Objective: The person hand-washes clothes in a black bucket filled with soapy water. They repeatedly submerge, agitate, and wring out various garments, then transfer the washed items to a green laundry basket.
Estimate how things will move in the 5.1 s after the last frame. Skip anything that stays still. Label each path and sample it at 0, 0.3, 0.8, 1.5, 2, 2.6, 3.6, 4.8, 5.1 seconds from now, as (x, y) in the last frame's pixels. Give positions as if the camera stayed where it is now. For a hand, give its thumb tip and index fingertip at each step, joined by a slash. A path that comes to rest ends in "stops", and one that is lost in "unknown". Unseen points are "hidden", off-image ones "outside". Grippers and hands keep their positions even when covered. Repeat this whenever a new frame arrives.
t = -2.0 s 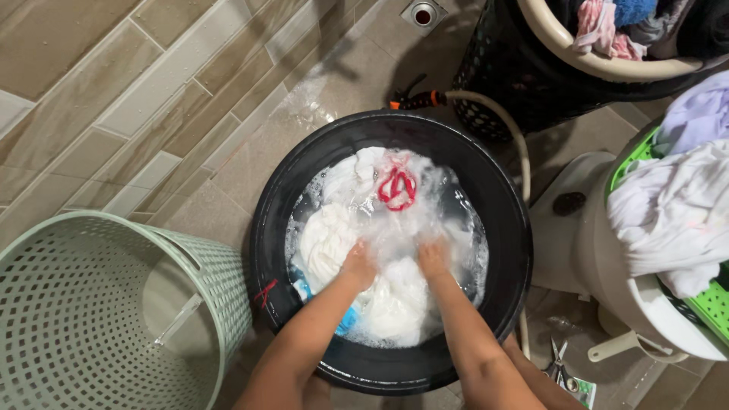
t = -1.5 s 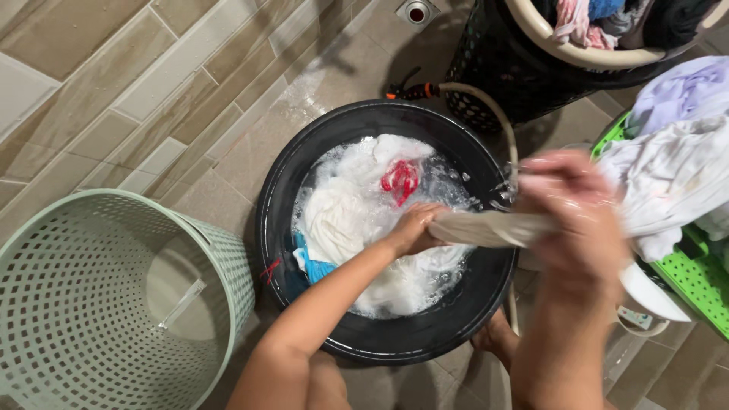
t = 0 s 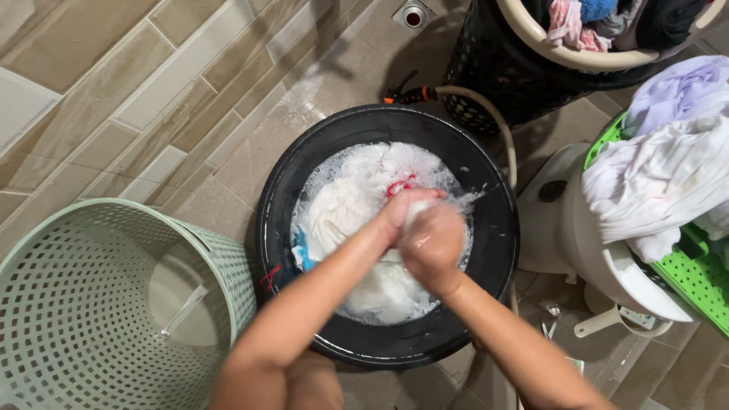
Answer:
small off-white cloth: (419, 214) (409, 265) (578, 244) (703, 231) (711, 231) (682, 224) (683, 266) stops
red-trimmed pink and white garment: (401, 186) (401, 186) (401, 186) (401, 186) (401, 186) (401, 186) (402, 184) (485, 238) (439, 235)
left hand: (432, 196)/(442, 195) (428, 250)/(438, 253) (545, 204)/(551, 194) (648, 258)/(672, 207) (588, 245)/(627, 225) (596, 256)/(611, 247) (422, 216)/(424, 208) (436, 248)/(446, 226) (420, 230)/(429, 210)
right hand: (405, 239)/(410, 239) (378, 293)/(374, 286) (591, 246)/(613, 236) outside (728, 248)/outside (647, 260)/(661, 247) (499, 248)/(497, 238) (532, 235)/(530, 236) (468, 234)/(470, 230)

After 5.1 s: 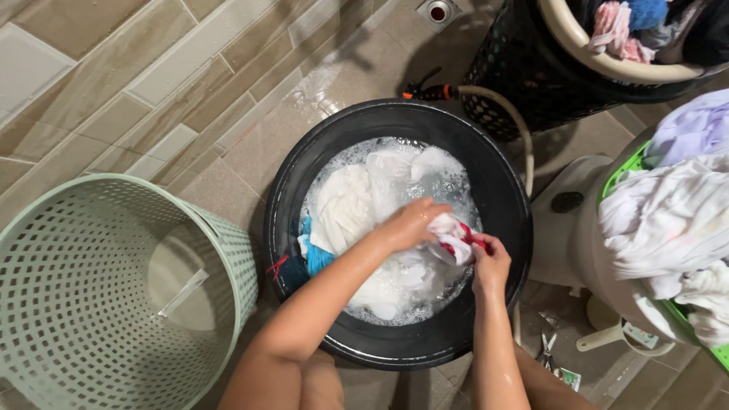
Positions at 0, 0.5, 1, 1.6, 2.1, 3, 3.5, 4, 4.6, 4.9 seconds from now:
red-trimmed pink and white garment: (453, 237) (381, 177) (381, 177) (381, 177) (381, 177) (381, 177) (381, 177) (381, 177) (372, 179) (387, 203)
small white garment: hidden (448, 233) (438, 225) (464, 247) (434, 241) (427, 233) (712, 248) outside outside outside
left hand: (435, 230)/(446, 210) (390, 219)/(391, 207) (425, 243)/(433, 214) (454, 246)/(477, 229) (453, 214)/(461, 211) (451, 218)/(452, 223) (653, 224)/(662, 199) (668, 250)/(722, 219) (369, 224)/(368, 215) (366, 240)/(371, 236)
right hand: (481, 239)/(484, 234) (415, 242)/(416, 231) (460, 232)/(462, 216) (462, 209)/(441, 213) (462, 215)/(462, 206) (400, 240)/(407, 238) (661, 246)/outside outside (380, 176)/(377, 160) (400, 199)/(394, 194)

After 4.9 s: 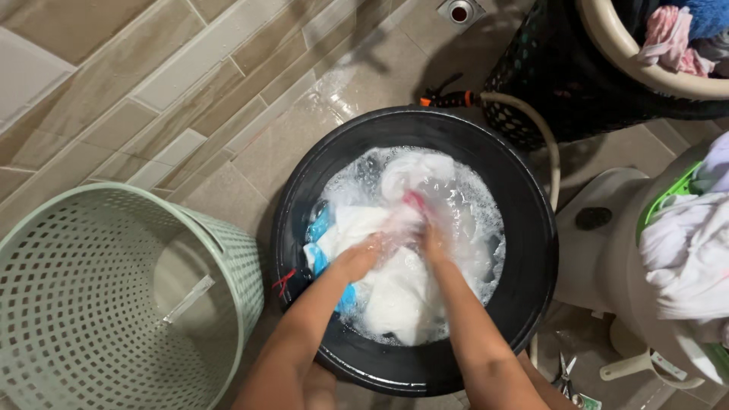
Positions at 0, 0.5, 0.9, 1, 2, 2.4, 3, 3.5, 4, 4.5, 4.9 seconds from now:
red-trimmed pink and white garment: (404, 219) (474, 246) (493, 280) (495, 283) (501, 295) (470, 232) outside outside outside stops
large cream garment: (353, 228) (353, 228) (353, 228) (353, 228) (353, 228) (353, 228) (353, 228) (353, 228) (389, 245) (383, 248) (422, 281)
left hand: (381, 256)/(386, 252) (433, 227)/(443, 224) (486, 290)/(511, 268) (496, 287)/(510, 266) (551, 272)/(567, 243) (482, 225)/(485, 219) outside (703, 321)/outside (374, 237)/(369, 225) (360, 247)/(361, 218) (407, 288)/(454, 216)
right hand: (419, 215)/(412, 208) (528, 261)/(535, 244) (490, 253)/(458, 250) (496, 253)/(469, 246) (474, 319)/(466, 294) (443, 268)/(465, 252) outside outside (402, 226)/(411, 221) (409, 231)/(411, 228) (447, 290)/(454, 286)

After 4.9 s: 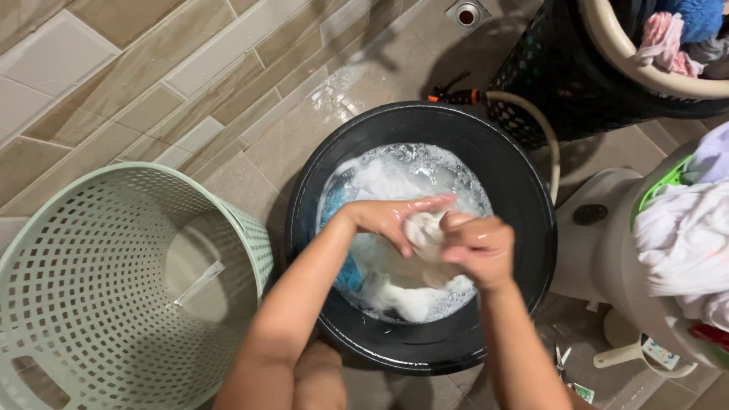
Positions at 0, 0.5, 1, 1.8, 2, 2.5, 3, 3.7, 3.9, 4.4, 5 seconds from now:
large cream garment: (424, 239) (417, 237) (403, 242) (461, 204) (446, 207) (486, 246) (446, 234) (433, 214) (489, 238) (456, 254) (484, 261)
left hand: (409, 261)/(452, 197) (399, 255)/(402, 225) (375, 245)/(373, 230) (470, 256)/(471, 145) (481, 242)/(480, 200) (505, 285)/(508, 271) (437, 183)/(436, 194) (441, 204)/(440, 195) (474, 239)/(476, 236) (480, 204)/(473, 220) (515, 208)/(493, 228)
right hand: (446, 253)/(451, 254) (443, 245)/(444, 233) (438, 243)/(431, 232) (456, 202)/(478, 194) (490, 219)/(488, 217) (492, 227)/(470, 222) (457, 260)/(442, 238) (458, 228)/(437, 210) (510, 215)/(488, 205) (431, 298)/(436, 295) (488, 320)/(493, 300)

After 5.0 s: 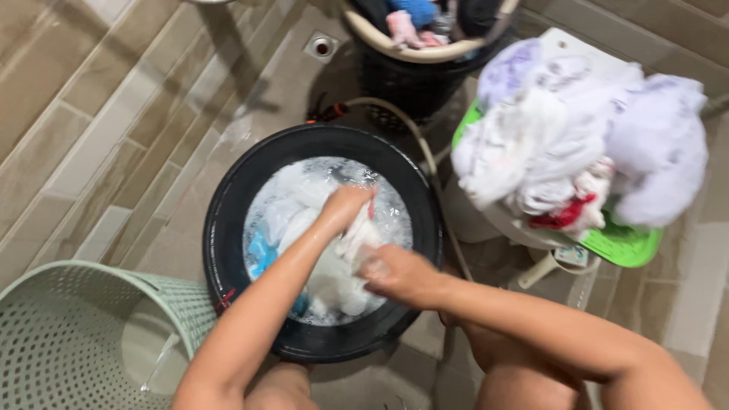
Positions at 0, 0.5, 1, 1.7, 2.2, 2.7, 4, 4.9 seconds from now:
large cream garment: (359, 241) outside (686, 215) (649, 192) (620, 244) stops
plain white garment: hidden hidden (323, 196) (323, 196) (323, 196) (317, 213) (362, 250) (323, 258)
left hand: (378, 190)/(372, 213) (723, 141)/outside (652, 223)/(669, 175) (621, 195)/(666, 155) (389, 186)/(399, 165) (335, 263)/(330, 249) (382, 273)/(386, 253) (333, 227)/(360, 204)
right hand: (371, 286)/(363, 268) outside (662, 247)/(685, 245) (708, 140)/(718, 121) (429, 199)/(415, 185) (337, 245)/(334, 242) (358, 222)/(343, 230) (357, 248)/(304, 257)

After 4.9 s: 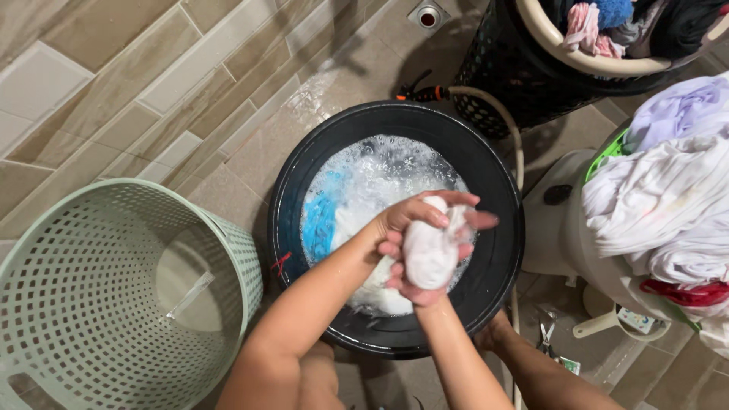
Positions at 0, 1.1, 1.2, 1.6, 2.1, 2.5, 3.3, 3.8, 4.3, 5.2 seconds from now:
plain white garment: (431, 248) outside outside outside stops
white garment with small colored print: hidden hidden hidden hidden (391, 218) (410, 238) (473, 231) (439, 239) (449, 252) (684, 196)
left hand: (444, 218)/(476, 201) (675, 258)/(722, 225) (672, 272)/outside (529, 157)/(545, 142) (369, 231)/(376, 215) (393, 253)/(404, 221) (474, 247)/(490, 227) (424, 191)/(460, 206) (480, 228)/(470, 216) (594, 156)/(603, 139)
right hand: (459, 245)/(397, 238) outside outside (583, 170)/(584, 156) (408, 220)/(411, 208) (428, 238)/(422, 224) (488, 228)/(469, 220) (475, 223)/(465, 211) (459, 264)/(428, 239) (644, 205)/(723, 159)

